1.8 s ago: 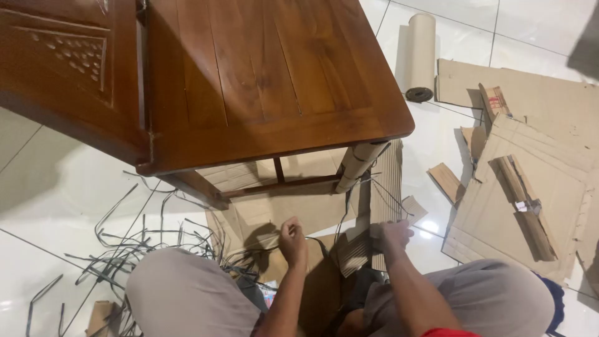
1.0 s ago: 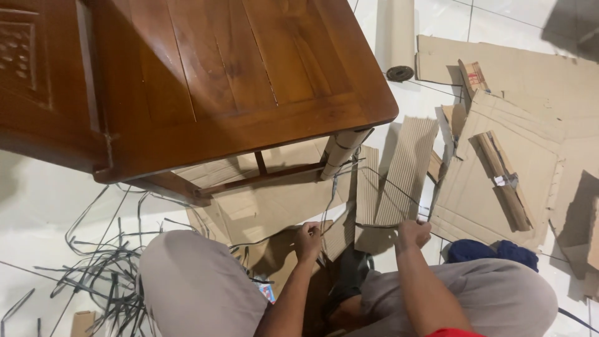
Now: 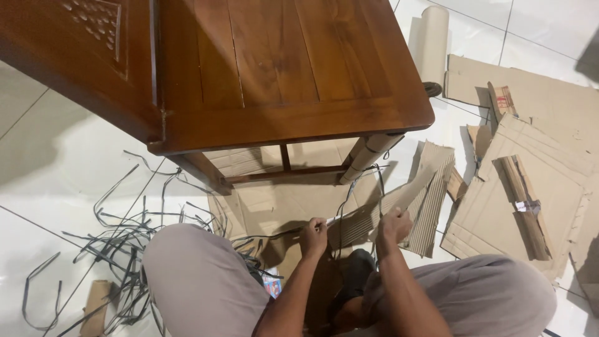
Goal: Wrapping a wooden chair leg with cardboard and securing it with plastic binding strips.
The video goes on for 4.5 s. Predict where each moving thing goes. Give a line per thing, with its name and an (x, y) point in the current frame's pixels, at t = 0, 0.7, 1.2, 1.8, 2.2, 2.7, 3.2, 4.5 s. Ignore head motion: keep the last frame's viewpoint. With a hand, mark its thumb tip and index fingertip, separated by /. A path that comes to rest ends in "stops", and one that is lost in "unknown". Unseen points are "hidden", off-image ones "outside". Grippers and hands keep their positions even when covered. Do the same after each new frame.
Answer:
corrugated cardboard wrapping strip: (404, 199) (377, 213) (301, 180) (324, 202) (313, 180) (303, 198) (292, 181) (288, 177)
black plastic binding strip: (341, 217) (328, 223) (320, 195) (301, 187) (294, 207) (321, 234) (325, 208) (307, 208)
left hand: (323, 225)/(325, 223) (342, 222)/(349, 202) (285, 184)/(286, 183) (275, 212)/(278, 206) (284, 233)/(279, 232) (306, 238)/(300, 231) (326, 237)/(323, 238) (278, 186)/(270, 173)
right hand: (396, 209)/(394, 212) (341, 219)/(346, 217) (320, 197)/(326, 189) (353, 193)/(353, 196) (360, 178)/(356, 172) (336, 200)/(337, 192) (328, 184)/(326, 174) (309, 180)/(307, 173)

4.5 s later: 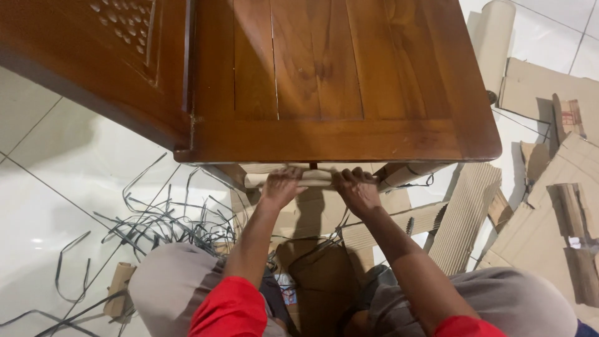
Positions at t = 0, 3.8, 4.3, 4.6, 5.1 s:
left hand: (304, 186)/(297, 172) (312, 183)/(304, 166) (308, 183)/(298, 172) (312, 177)/(302, 170) (312, 171)/(304, 167)
right hand: (337, 184)/(336, 177) (337, 165)/(350, 168) (341, 166)/(351, 177) (338, 158)/(354, 170) (299, 210)/(299, 206)

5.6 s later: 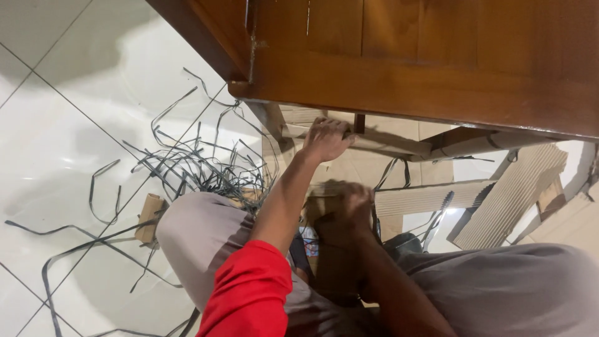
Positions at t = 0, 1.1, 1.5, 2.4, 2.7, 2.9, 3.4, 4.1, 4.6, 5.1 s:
corrugated cardboard wrapping strip: (358, 140) (359, 137) (363, 133) (361, 130) (359, 129) (369, 129) (349, 133) (351, 141) stops
black plastic binding strip: (380, 183) (378, 181) (389, 171) (401, 152) (415, 125) (416, 125) (404, 142) (409, 147) (408, 139) (408, 139)
left hand: (356, 137)/(346, 131) (358, 133)/(346, 125) (361, 129)/(349, 121) (360, 123)/(346, 117) (358, 123)/(347, 115) (370, 129)/(369, 116) (405, 129)/(394, 136) (404, 130)/(395, 135) (409, 144)/(407, 141) (412, 139)/(410, 135)
right hand: (336, 198)/(339, 189) (344, 185)/(346, 188) (388, 180)/(382, 185) (408, 142)/(408, 148) (406, 134)/(413, 142) (403, 133)/(412, 142) (400, 134)/(387, 144) (401, 146)/(403, 155) (401, 144)/(400, 157) (404, 146)/(394, 158)

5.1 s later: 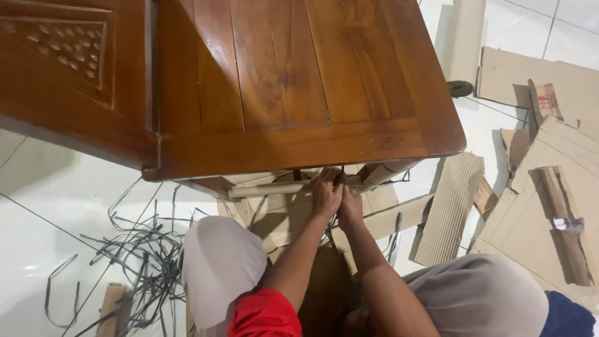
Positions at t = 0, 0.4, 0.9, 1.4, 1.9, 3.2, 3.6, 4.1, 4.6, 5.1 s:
black plastic binding strip: (342, 178) (348, 183) (344, 189) (348, 186) (351, 186) (347, 184) (345, 186) (343, 187) stops
left hand: (345, 177)/(343, 174) (350, 182)/(349, 180) (348, 187)/(352, 185) (347, 188)/(348, 189) (349, 189)/(350, 186) (350, 182)/(348, 182) (341, 169)/(338, 172) (336, 163)/(336, 170) (337, 163)/(340, 171) (338, 165)/(341, 172)
right hand: (345, 183)/(339, 195) (349, 189)/(346, 191) (346, 191)/(351, 195) (349, 191)/(348, 189) (354, 188)/(357, 191) (352, 184)/(350, 188) (351, 192)/(350, 197) (348, 194)/(345, 196) (342, 205)/(338, 201) (342, 207)/(338, 200)

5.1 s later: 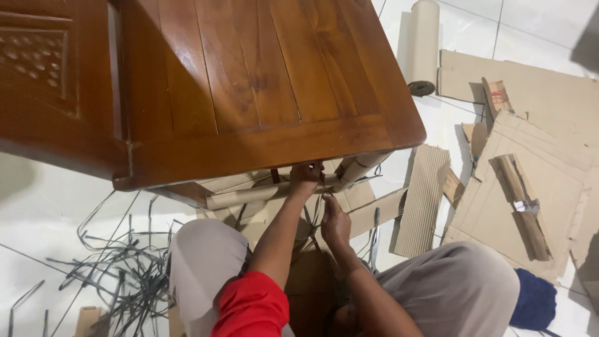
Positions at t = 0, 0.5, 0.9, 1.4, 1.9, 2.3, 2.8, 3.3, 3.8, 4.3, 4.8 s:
left hand: (320, 165)/(323, 171) (326, 179)/(323, 173) (325, 179)/(323, 175) (324, 181)/(324, 178) (326, 185)/(326, 181) (326, 184)/(327, 182) (326, 184)/(327, 182) (327, 184)/(326, 183) (327, 184)/(326, 183) (325, 181)/(324, 177) (323, 178)/(321, 176)
right hand: (326, 205)/(322, 198) (327, 202)/(324, 196) (336, 194)/(333, 185) (323, 191)/(326, 187) (330, 188)/(330, 188) (332, 187)/(338, 188) (330, 189)/(331, 186) (331, 184)/(330, 185) (330, 184)/(329, 187) (331, 183)/(329, 189) (330, 200)/(328, 202)

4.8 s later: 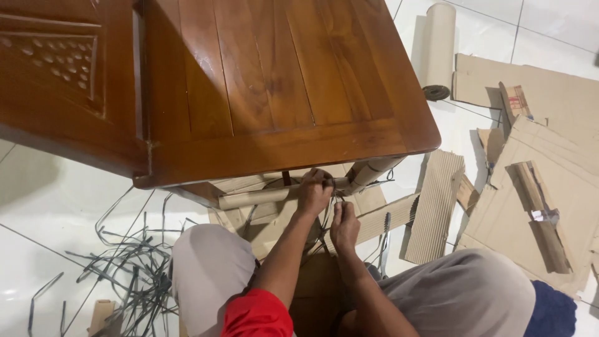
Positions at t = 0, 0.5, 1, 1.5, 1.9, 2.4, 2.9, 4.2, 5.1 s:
black plastic binding strip: hidden hidden hidden hidden hidden (201, 244) (199, 242) (198, 238) (173, 217)
left hand: (331, 183)/(330, 181) (329, 181)/(327, 181) (328, 183)/(328, 178) (280, 197)/(279, 205) (208, 231)/(208, 229) (202, 258)/(190, 255) (198, 253)/(196, 253) (188, 231)/(185, 225) (191, 234)/(187, 226)
right hand: (338, 205)/(337, 207) (337, 209)/(332, 205) (324, 229)/(322, 226) (301, 239)/(302, 237) (275, 246)/(276, 245) (257, 252)/(262, 250) (261, 251)/(267, 250) (261, 244)/(261, 245) (264, 250)/(266, 247)

